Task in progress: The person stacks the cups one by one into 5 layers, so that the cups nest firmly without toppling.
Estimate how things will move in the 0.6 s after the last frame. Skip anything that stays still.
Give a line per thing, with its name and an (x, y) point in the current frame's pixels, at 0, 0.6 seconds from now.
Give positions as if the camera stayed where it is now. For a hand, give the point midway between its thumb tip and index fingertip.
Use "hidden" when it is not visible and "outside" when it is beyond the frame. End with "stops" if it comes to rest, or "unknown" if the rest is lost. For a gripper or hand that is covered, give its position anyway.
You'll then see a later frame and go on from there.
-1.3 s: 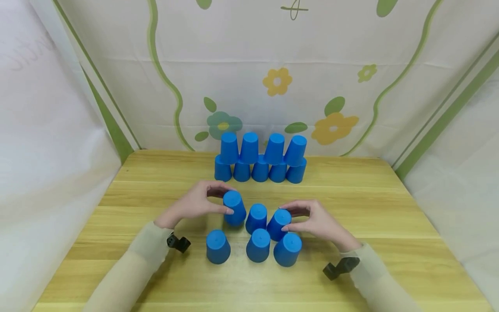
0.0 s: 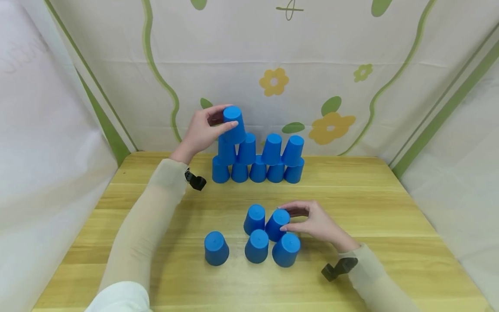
blue plastic cup: (277, 224) (288, 174)
right hand: (282, 218) (298, 167)

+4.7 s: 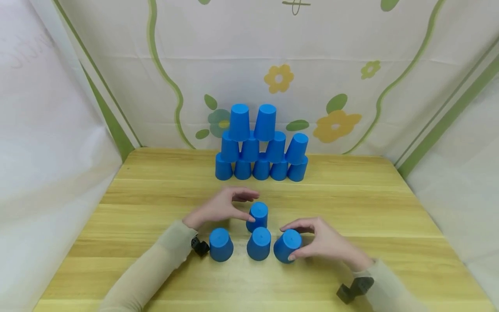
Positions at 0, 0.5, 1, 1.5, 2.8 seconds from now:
blue plastic cup: (287, 246) (287, 245) (292, 228) (301, 191) (292, 122)
right hand: (287, 243) (287, 242) (293, 224) (307, 185) (295, 109)

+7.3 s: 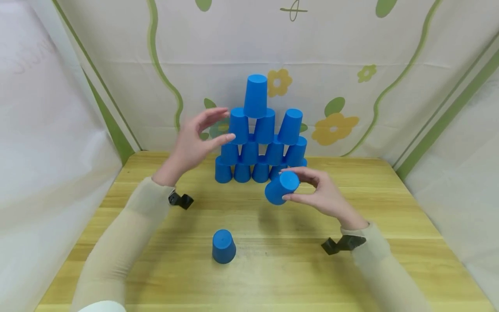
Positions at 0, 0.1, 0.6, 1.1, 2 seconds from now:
blue plastic cup: (281, 188) (284, 183) (293, 162) (299, 132) (286, 95)
left hand: (228, 122) (228, 135) (222, 191) (226, 241) (226, 245)
right hand: (285, 186) (288, 180) (299, 158) (305, 125) (290, 83)

